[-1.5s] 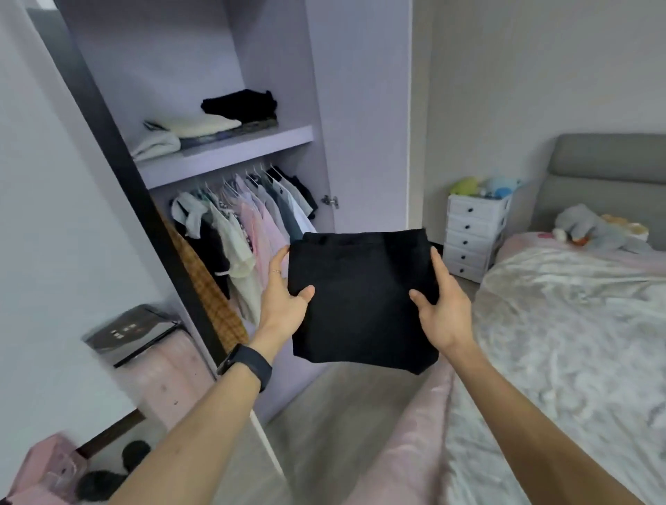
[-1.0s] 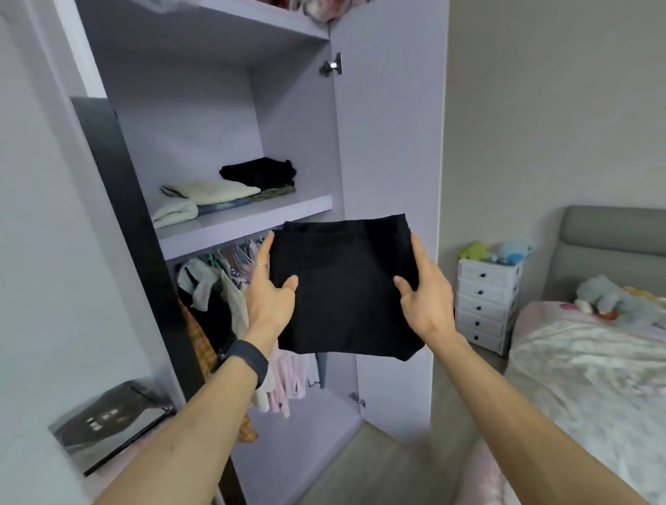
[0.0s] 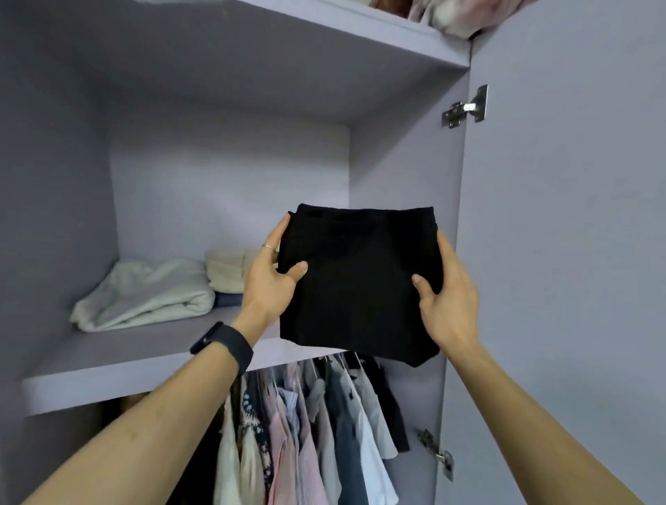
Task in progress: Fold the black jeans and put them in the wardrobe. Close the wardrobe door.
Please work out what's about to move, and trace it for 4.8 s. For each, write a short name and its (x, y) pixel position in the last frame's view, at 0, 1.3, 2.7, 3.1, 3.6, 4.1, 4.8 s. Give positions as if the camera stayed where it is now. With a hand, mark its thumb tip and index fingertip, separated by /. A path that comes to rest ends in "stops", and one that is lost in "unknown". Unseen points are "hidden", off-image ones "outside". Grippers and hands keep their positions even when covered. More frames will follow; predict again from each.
folded black jeans: (360, 283) (329, 250) (327, 260) (327, 244) (331, 242) (332, 251) (332, 251)
left hand: (303, 264)/(287, 214) (322, 219)/(333, 209) (327, 242)/(318, 231) (336, 246)/(328, 238) (335, 249)/(329, 242) (378, 350)/(373, 328) outside
right hand: (420, 275)/(441, 229) (341, 246)/(352, 250) (329, 238)/(330, 229) (339, 244)/(342, 238) (346, 255)/(345, 245) (418, 351)/(412, 332) outside

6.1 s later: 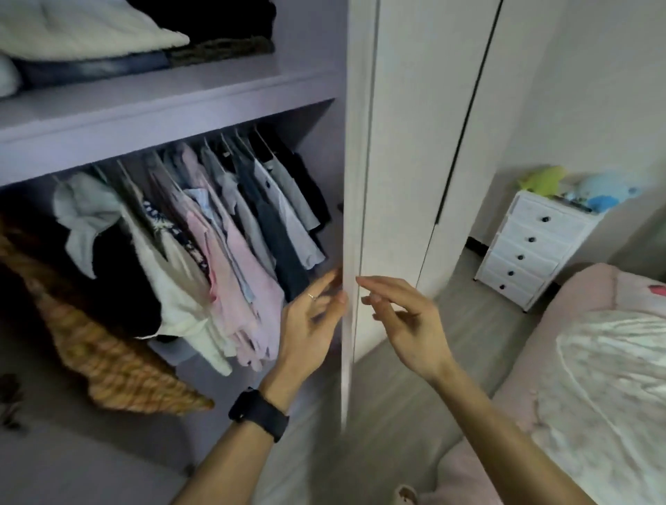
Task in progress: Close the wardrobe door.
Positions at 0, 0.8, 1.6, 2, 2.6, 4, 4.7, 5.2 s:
plain wardrobe door: (359, 208) (289, 128) (277, 91) (319, 42) stops
wardrobe door with black handle: (62, 474) (62, 474) (62, 474) (62, 474) (62, 474) (2, 354) outside outside
left hand: (343, 293)/(340, 261) (235, 271)/(229, 256) (218, 237)/(199, 227) (188, 343)/(175, 321) unknown
right hand: (374, 294)/(363, 276) (241, 210)/(244, 182) (233, 207)/(220, 173) (247, 278)/(224, 258) outside (183, 395)/(147, 358) (237, 204)/(216, 191) (192, 133)/(169, 68)

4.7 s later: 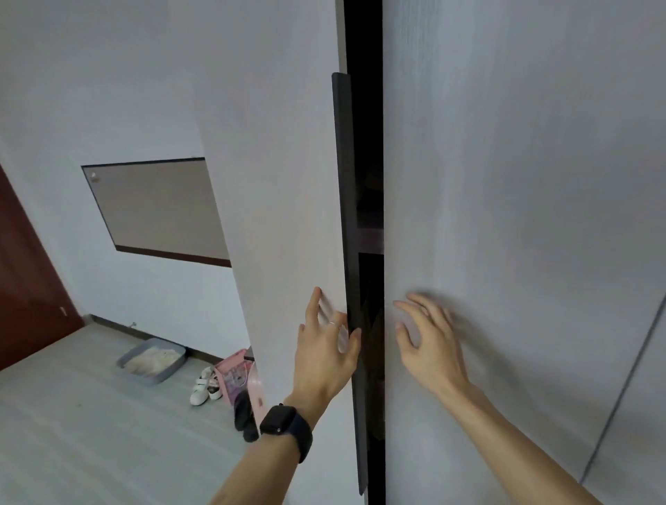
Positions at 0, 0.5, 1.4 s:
left hand: (359, 330)/(351, 324) (379, 304)/(371, 306) (386, 297)/(373, 287)
right hand: (401, 321)/(396, 303) (412, 258)/(415, 218) (415, 258)/(418, 219)

